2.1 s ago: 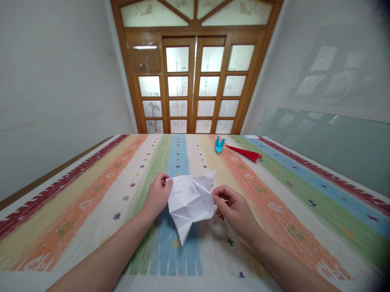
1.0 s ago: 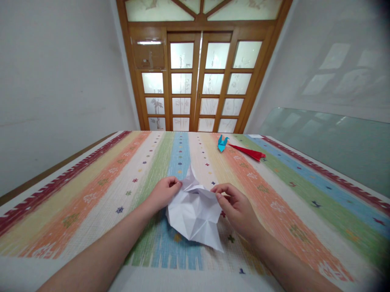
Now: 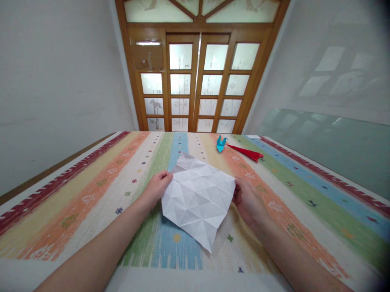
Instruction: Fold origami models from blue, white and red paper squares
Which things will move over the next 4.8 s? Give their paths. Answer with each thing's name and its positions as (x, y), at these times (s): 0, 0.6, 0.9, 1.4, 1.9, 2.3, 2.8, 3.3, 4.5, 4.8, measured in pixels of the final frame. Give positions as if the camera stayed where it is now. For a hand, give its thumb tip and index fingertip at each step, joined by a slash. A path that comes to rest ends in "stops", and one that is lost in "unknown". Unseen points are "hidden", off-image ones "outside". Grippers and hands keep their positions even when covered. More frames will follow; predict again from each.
white creased origami paper: (198, 198) (197, 194) (194, 189) (196, 192) (202, 211) (202, 211) (197, 202) (194, 199) (196, 194) (197, 187)
left hand: (175, 176)/(171, 182) (178, 179)/(174, 185) (176, 176)/(173, 182) (176, 178)/(170, 177) (184, 188)/(184, 185) (184, 191)/(185, 186) (175, 178)/(175, 176) (172, 175)/(171, 172) (176, 186)/(180, 173) (174, 187)/(179, 173)
right hand: (232, 179)/(233, 182) (230, 177)/(234, 171) (215, 187)/(224, 168) (214, 191)/(213, 178) (212, 193)/(210, 189) (212, 194)/(210, 190) (217, 185)/(213, 180) (217, 185)/(213, 176) (214, 195)/(211, 185) (215, 195)/(211, 177)

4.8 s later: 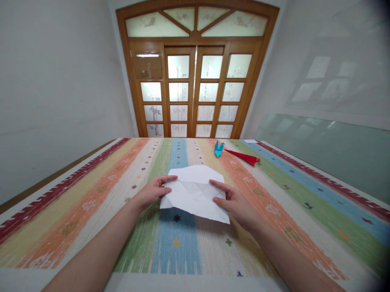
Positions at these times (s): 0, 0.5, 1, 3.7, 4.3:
white creased origami paper: (195, 191) (138, 159) (121, 168) (112, 160) (108, 164)
left hand: (173, 192)/(178, 178) (132, 170)/(128, 158) (135, 177)/(132, 178) (123, 163)/(115, 161) (155, 166)/(152, 160)
right hand: (213, 199)/(209, 182) (212, 201)/(206, 191) (210, 200)/(205, 198) (210, 200)/(204, 202) (210, 204)/(205, 193)

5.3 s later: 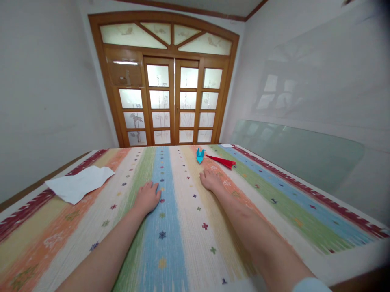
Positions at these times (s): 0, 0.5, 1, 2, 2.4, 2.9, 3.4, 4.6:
blue origami paper crane: (200, 157) (200, 157) (200, 157) (199, 167) (193, 201) (193, 205) (193, 208) (195, 200)
left hand: (160, 190)/(158, 184) (163, 192)/(163, 185) (165, 193)/(164, 186) (166, 192)/(168, 189) (170, 186)/(174, 180) (181, 198)/(186, 187) (180, 195)/(185, 193) (181, 189)/(180, 193)

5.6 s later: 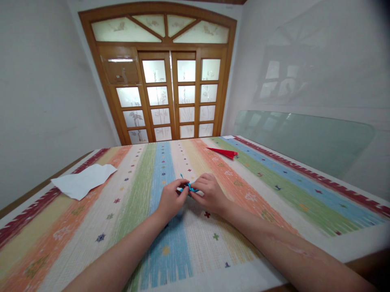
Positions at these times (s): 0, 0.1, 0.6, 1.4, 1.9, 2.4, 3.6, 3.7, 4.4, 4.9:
blue origami paper crane: (189, 188) (187, 189) (187, 191) (183, 196) (182, 202) (188, 196) (185, 183) (183, 181) (182, 176) (193, 182)
left hand: (188, 188)/(191, 184) (186, 189)/(191, 185) (185, 184)/(187, 185) (180, 182)/(180, 181) (181, 186)/(181, 183) (186, 184)/(186, 182) (176, 177)/(175, 178) (174, 175)/(172, 176) (175, 174)/(175, 173) (188, 189)/(191, 186)
right hand: (190, 192)/(191, 192) (190, 192)/(190, 191) (191, 191)/(189, 188) (195, 185)/(191, 181) (189, 195)/(188, 196) (194, 188)/(194, 189) (196, 184)/(196, 185) (196, 184)/(195, 185) (199, 175)/(196, 173) (194, 182)/(194, 183)

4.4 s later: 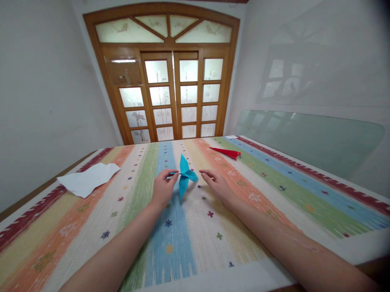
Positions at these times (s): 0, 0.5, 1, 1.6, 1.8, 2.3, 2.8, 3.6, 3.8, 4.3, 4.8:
blue origami paper crane: (185, 175) (196, 181) (193, 185) (192, 189) (189, 187) (189, 183) (190, 180) (188, 182) (193, 185) stops
left hand: (178, 173)/(178, 173) (191, 188)/(194, 185) (191, 187)/(191, 182) (186, 179)/(185, 183) (182, 174)/(180, 180) (179, 174)/(176, 172) (184, 174)/(180, 180) (191, 183)/(183, 182) (195, 187)/(189, 186) (190, 188)/(191, 178) (191, 190)/(195, 178)
right hand: (202, 174)/(199, 172) (197, 181)/(197, 182) (196, 185)/(196, 187) (195, 186)/(196, 188) (196, 188)/(197, 188) (196, 186)/(196, 186) (200, 186)/(193, 188) (199, 182)/(199, 178) (196, 182)/(197, 185) (197, 181)/(200, 185) (198, 180)/(200, 170)

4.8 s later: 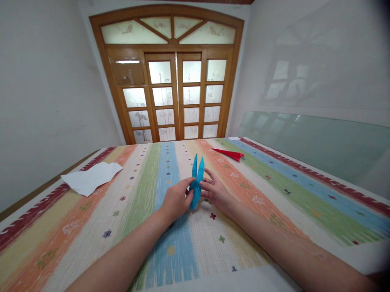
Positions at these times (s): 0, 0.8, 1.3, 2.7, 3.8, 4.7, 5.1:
left hand: (193, 192)/(197, 180) (191, 192)/(194, 183) (191, 183)/(192, 182) (187, 177)/(187, 181) (188, 174)/(185, 178) (185, 175)/(186, 172) (183, 175)/(184, 169)
right hand: (200, 182)/(203, 171) (199, 185)/(195, 181) (199, 184)/(198, 184) (201, 182)/(206, 184) unknown

